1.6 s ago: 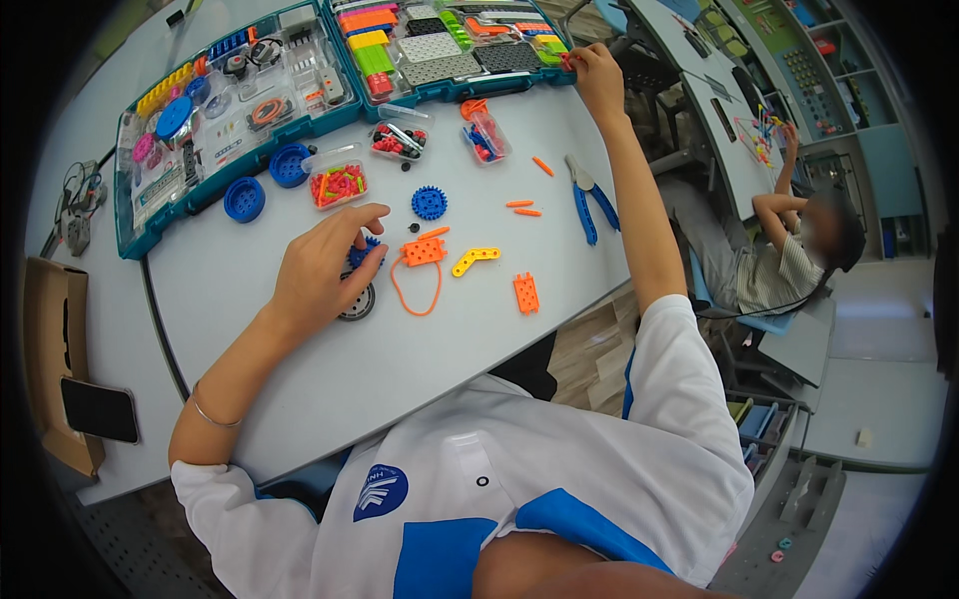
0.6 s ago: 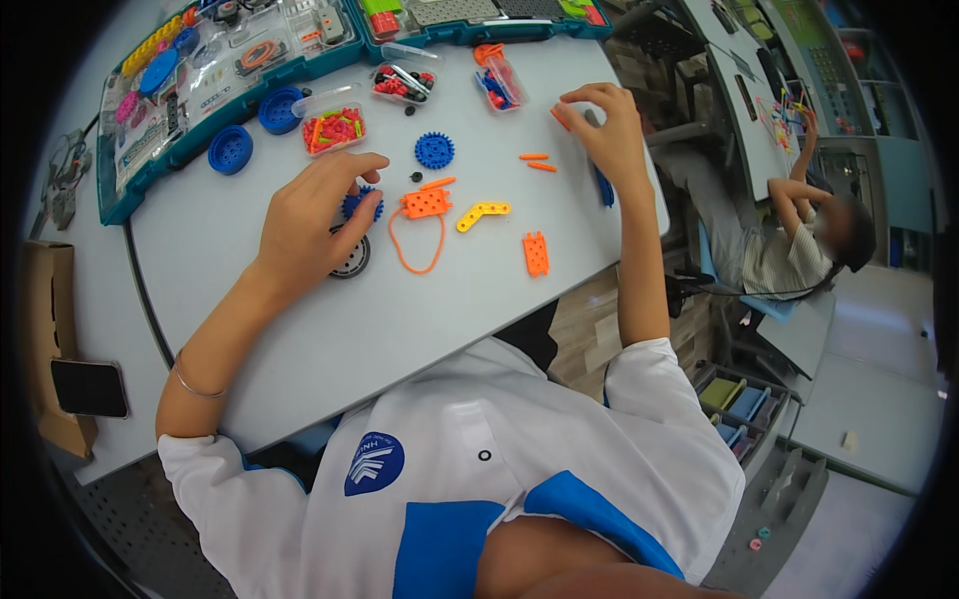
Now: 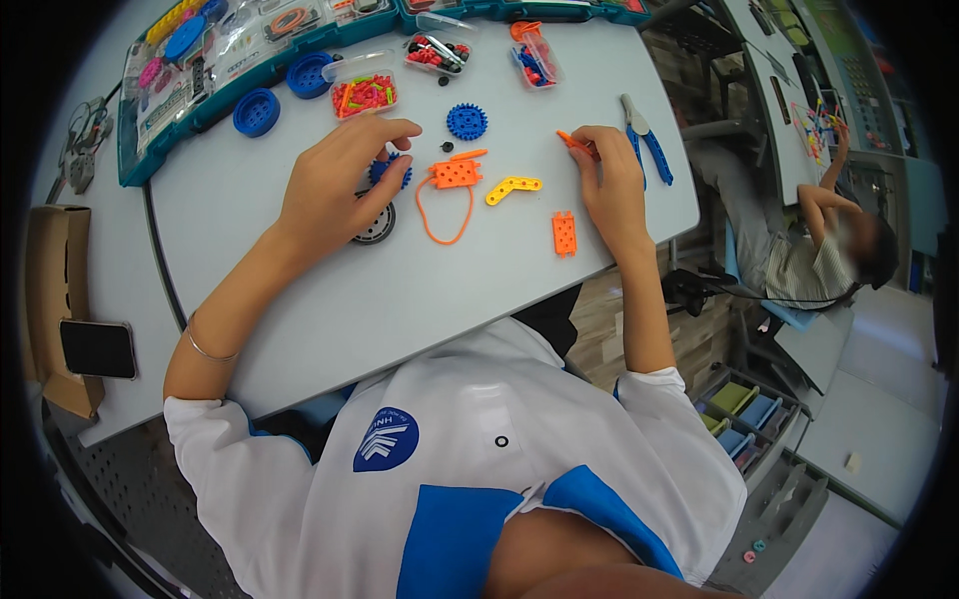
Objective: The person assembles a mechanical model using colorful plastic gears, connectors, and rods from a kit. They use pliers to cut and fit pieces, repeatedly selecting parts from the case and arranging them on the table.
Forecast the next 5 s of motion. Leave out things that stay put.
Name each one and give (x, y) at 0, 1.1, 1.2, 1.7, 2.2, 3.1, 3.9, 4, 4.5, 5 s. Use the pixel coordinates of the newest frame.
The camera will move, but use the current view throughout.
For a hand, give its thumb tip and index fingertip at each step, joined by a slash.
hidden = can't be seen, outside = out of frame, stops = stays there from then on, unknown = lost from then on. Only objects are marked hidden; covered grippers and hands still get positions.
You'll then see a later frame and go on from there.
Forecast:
orange rod: (469, 154) (469, 154) (469, 154) (469, 154) (469, 154) (469, 154) (430, 110) (407, 98) (376, 85) hidden
left hand: (399, 160)/(414, 129) (346, 96)/(332, 60) (346, 95)/(338, 62) (344, 99)/(339, 73) (354, 112)/(349, 84) (345, 97)/(338, 87) (351, 90)/(354, 74) (350, 93)/(356, 74) (348, 97)/(360, 74) (343, 101)/(359, 82)
right hand: (578, 150)/(580, 140) (396, 105)/(387, 97) (389, 101)/(376, 90) (402, 88)/(385, 72) (398, 89)/(383, 80) (430, 82)/(427, 71) (449, 119)/(453, 106) (427, 101)/(428, 89) (401, 89)/(394, 80) (404, 95)/(389, 78)

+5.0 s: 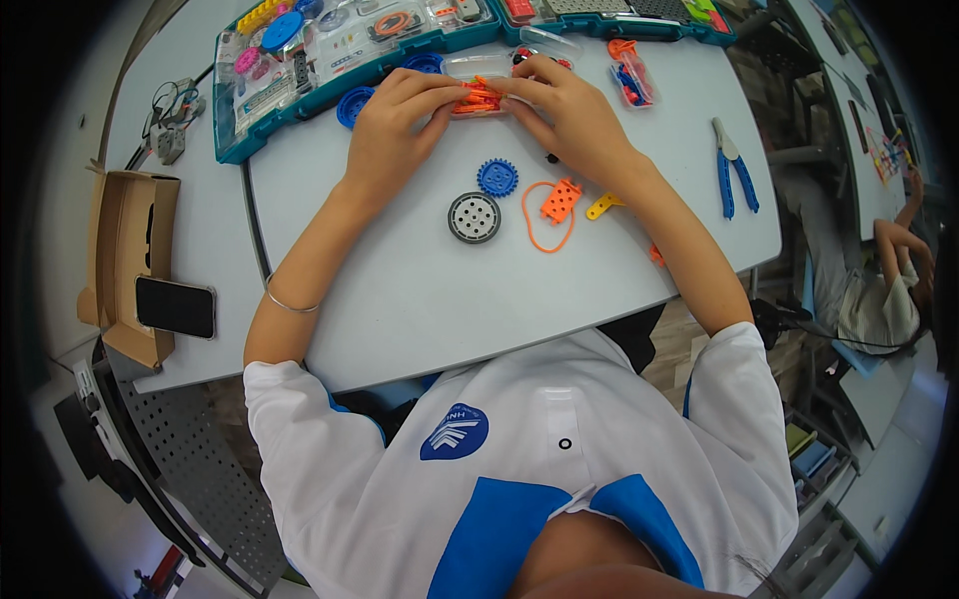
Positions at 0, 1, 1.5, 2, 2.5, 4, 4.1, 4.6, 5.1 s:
small black bushing: (551, 157) (551, 157) (551, 157) (550, 86) hidden hidden hidden hidden hidden
tiny pink pin: hidden hidden (538, 108) (538, 108) (538, 108) (538, 108) (538, 108) (524, 103) (504, 80)
left hand: (450, 105)/(467, 89) (447, 108)/(466, 86) (478, 136)/(473, 90) (475, 130)/(470, 78) (471, 128)/(472, 81) (461, 121)/(468, 87) stops
right hand: (510, 105)/(494, 88) (499, 107)/(488, 92) (561, 119)/(551, 103) (561, 98)/(555, 81) (556, 97)/(548, 88) (559, 67)/(539, 47) (562, 68)/(543, 44) (533, 111)/(541, 99) (512, 88)/(516, 79)

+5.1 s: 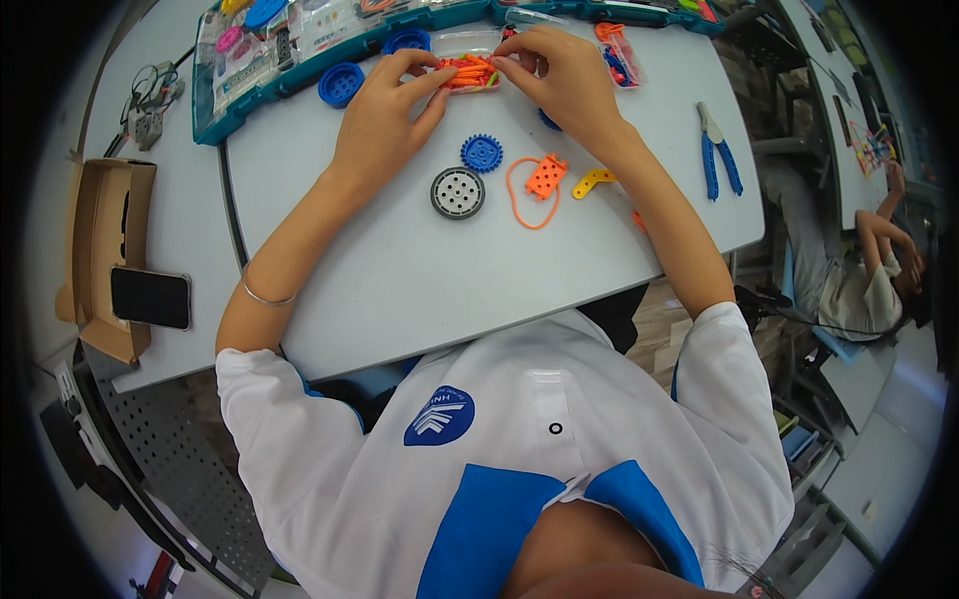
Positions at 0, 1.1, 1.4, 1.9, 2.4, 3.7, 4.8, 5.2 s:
clear box of orange and pink pins: (469, 73) (470, 61) (468, 86) (460, 89) (458, 87) (454, 101) stops
clear box of black and red parts: (530, 40) (530, 40) (530, 40) (532, 61) (533, 68) (534, 80) hidden hidden
left hand: (439, 96)/(455, 66) (450, 100)/(466, 65) (443, 111)/(457, 90) (457, 103)/(454, 67) (449, 98)/(452, 61) (430, 71)/(438, 49) (436, 99)/(447, 83) (437, 101)/(447, 78)
right hand: (498, 66)/(502, 58) (496, 95)/(489, 81) (492, 109)/(485, 99) (507, 50)/(505, 43) (510, 28)/(513, 29) (495, 81)/(498, 71) (479, 96)/(476, 89) (474, 92)/(467, 83)

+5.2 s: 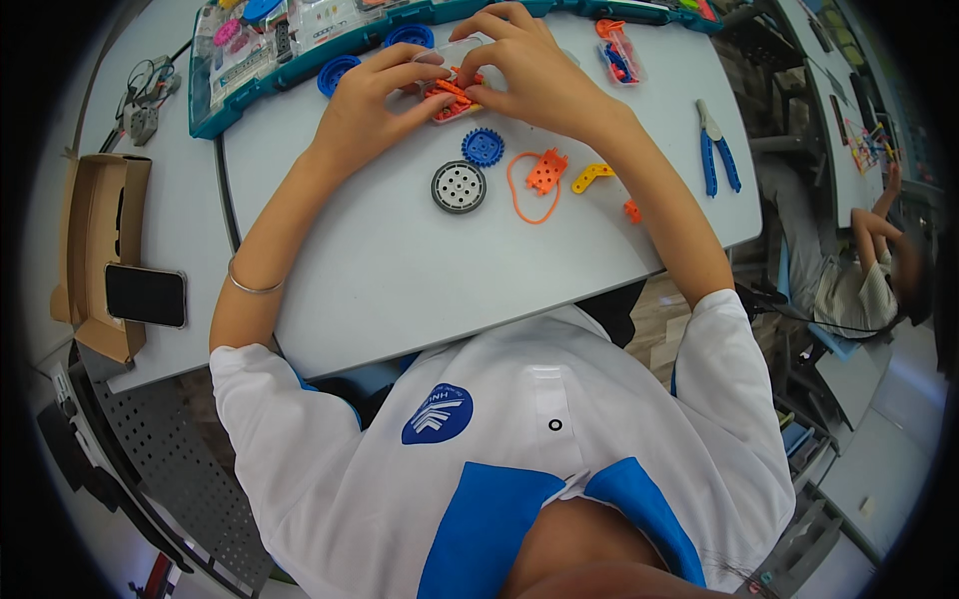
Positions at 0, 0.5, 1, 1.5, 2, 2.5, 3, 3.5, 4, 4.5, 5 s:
clear box of orange and pink pins: (453, 99) (450, 92) (443, 93) (453, 91) (449, 90) (449, 90) (449, 90) (452, 88) (444, 63) stops
blue gear: (560, 107) (560, 107) (560, 107) (560, 107) (560, 107) (560, 107) (560, 107) (560, 107) (560, 107) (552, 106) (500, 140)
orange rod: (451, 90) (424, 106) (397, 123) (397, 123) (397, 123) (388, 95) (395, 68) (446, 66) hidden hidden hidden
left hand: (437, 95)/(448, 72) (429, 81)/(437, 65) (424, 70)/(432, 54) (437, 87)/(444, 71) (388, 107)/(382, 82) (386, 124)/(370, 111) (383, 79)/(382, 59) (439, 74)/(433, 64) (442, 71)/(432, 66) (499, 167)/(490, 109) (488, 172)/(499, 118)
right hand: (475, 86)/(468, 77) (464, 90)/(467, 80) (465, 92)/(472, 84) (547, 91)/(555, 83) (561, 49)/(563, 44) (612, 97)/(613, 87) (694, 135)/(697, 129) (710, 147)/(715, 143) (656, 125)/(660, 117) (536, 129)/(547, 91) (507, 149)/(516, 109)

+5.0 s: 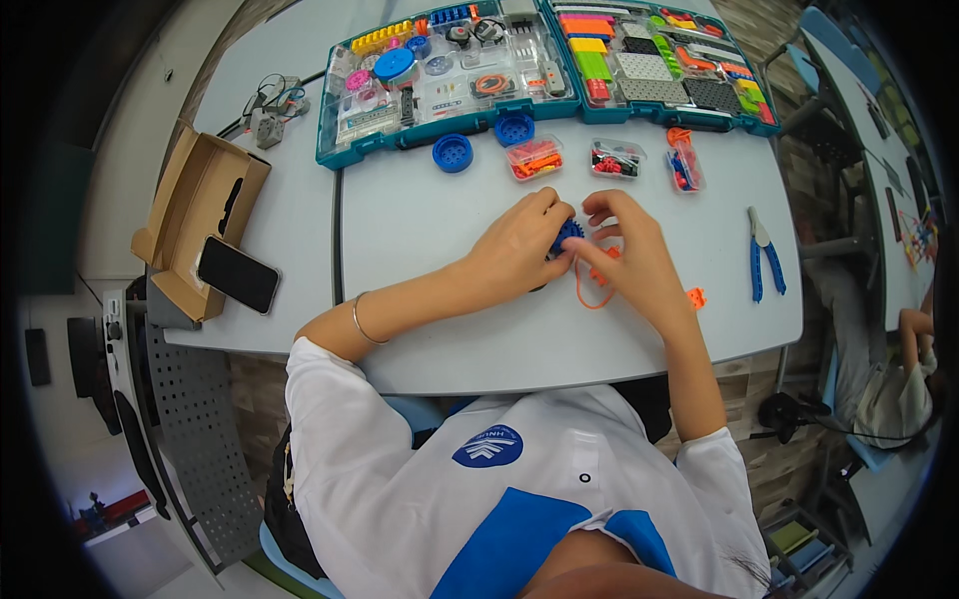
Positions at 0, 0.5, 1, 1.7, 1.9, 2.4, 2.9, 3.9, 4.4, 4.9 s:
blue gear: (562, 238) (396, 21) (405, 23) hidden hidden hidden hidden hidden hidden hidden
blue gear: (572, 232) (406, 18) (415, 21) hidden hidden hidden hidden hidden hidden hidden
blue wheel hub: (453, 153) (453, 153) (453, 153) (453, 153) (453, 153) (459, 153) (344, 40) (370, 57) stops
blue wheel hub: (514, 129) (514, 129) (514, 129) (514, 129) (514, 129) (514, 129) (514, 129) (516, 125) (483, 141) (353, 47)
left hand: (560, 258)/(575, 212) (419, 23)/(400, 13) (429, 26)/(415, 13) (412, 27)/(400, 27) (416, 29)/(403, 27) (473, 165)/(458, 140) (354, 49)/(344, 43) (493, 112)/(515, 96) (480, 161)/(494, 142) (356, 51)/(352, 44)
right hand: (577, 241)/(589, 207) (798, 294)/(801, 279) (802, 298)/(794, 284) (796, 293)/(787, 282) (794, 292)/(784, 282) (789, 290)/(781, 281) stops

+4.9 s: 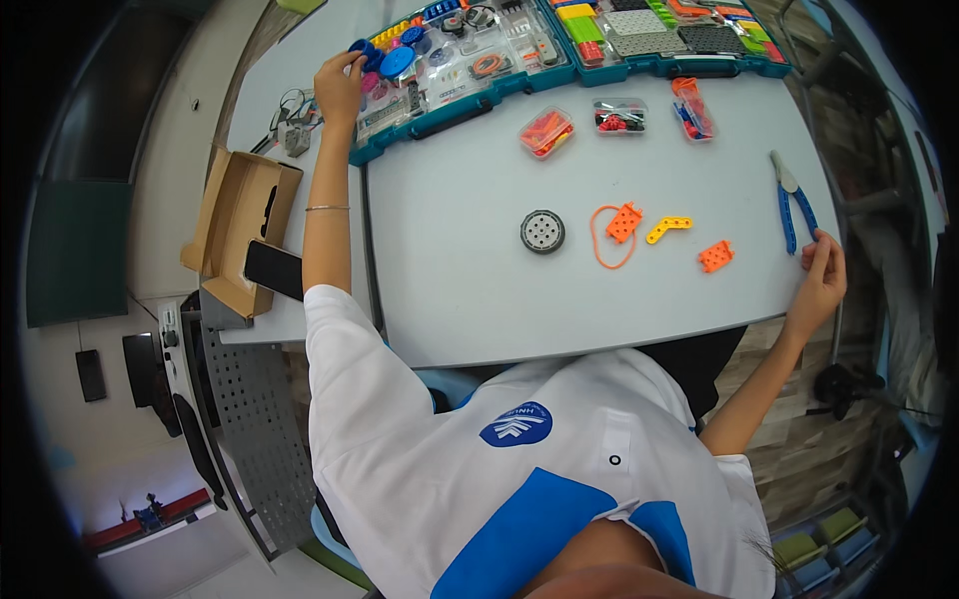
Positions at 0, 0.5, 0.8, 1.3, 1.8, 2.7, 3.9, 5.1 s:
blue wheel hub: (361, 54) (369, 56) (362, 61) (416, 36) (419, 36) (419, 36) (419, 36) hidden
left hand: (364, 57)/(360, 50) (369, 57)/(366, 51) (361, 59)/(358, 53) (431, 57)/(433, 48) (505, 66)/(515, 55) (505, 110)/(509, 97) (574, 168)/(585, 141) (435, 49)/(441, 25)

